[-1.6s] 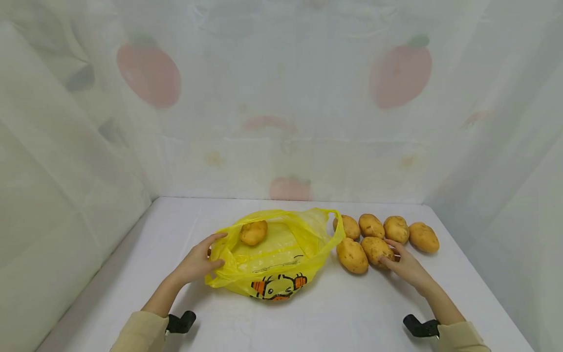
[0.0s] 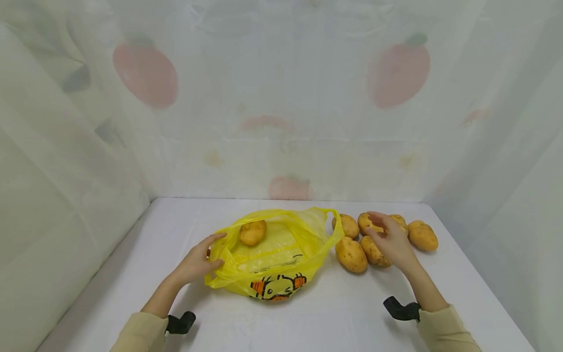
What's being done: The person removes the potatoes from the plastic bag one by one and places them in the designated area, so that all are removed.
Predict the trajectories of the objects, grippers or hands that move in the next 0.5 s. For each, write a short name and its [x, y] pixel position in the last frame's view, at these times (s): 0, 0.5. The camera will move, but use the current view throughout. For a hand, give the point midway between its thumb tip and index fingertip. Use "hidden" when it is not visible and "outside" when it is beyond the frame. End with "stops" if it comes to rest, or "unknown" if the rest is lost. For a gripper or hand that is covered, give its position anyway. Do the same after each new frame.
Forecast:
right hand: [362, 222] [340, 210]

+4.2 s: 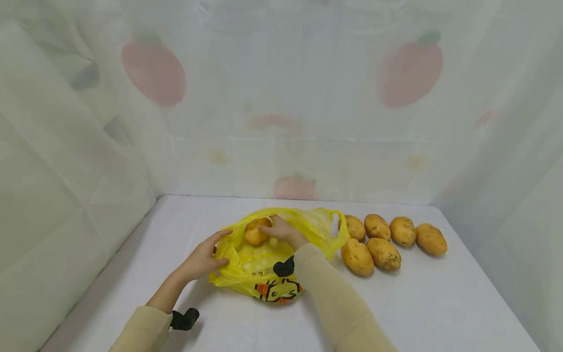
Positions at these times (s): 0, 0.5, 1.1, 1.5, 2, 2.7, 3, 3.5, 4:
smooth yellow potato: [259, 232] [258, 234] [257, 236] [257, 237] [259, 237] [259, 235] [260, 234] [267, 225] [276, 219]
right hand: [258, 222] [257, 225] [253, 228] [251, 233] [252, 234] [253, 232] [254, 232] [261, 224] [271, 217]

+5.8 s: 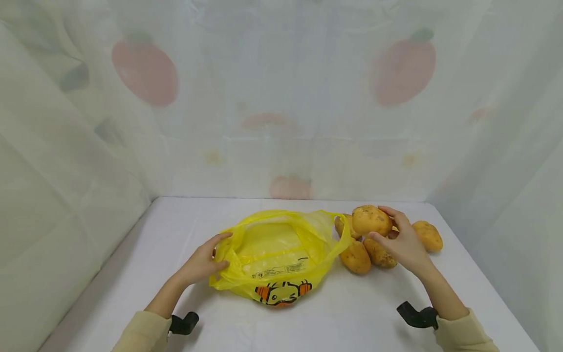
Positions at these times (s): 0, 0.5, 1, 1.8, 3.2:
smooth yellow potato: [372, 221] [400, 232] [412, 241] [415, 250] [413, 254]
right hand: [370, 222] [398, 231] [410, 239] [414, 249] [413, 253]

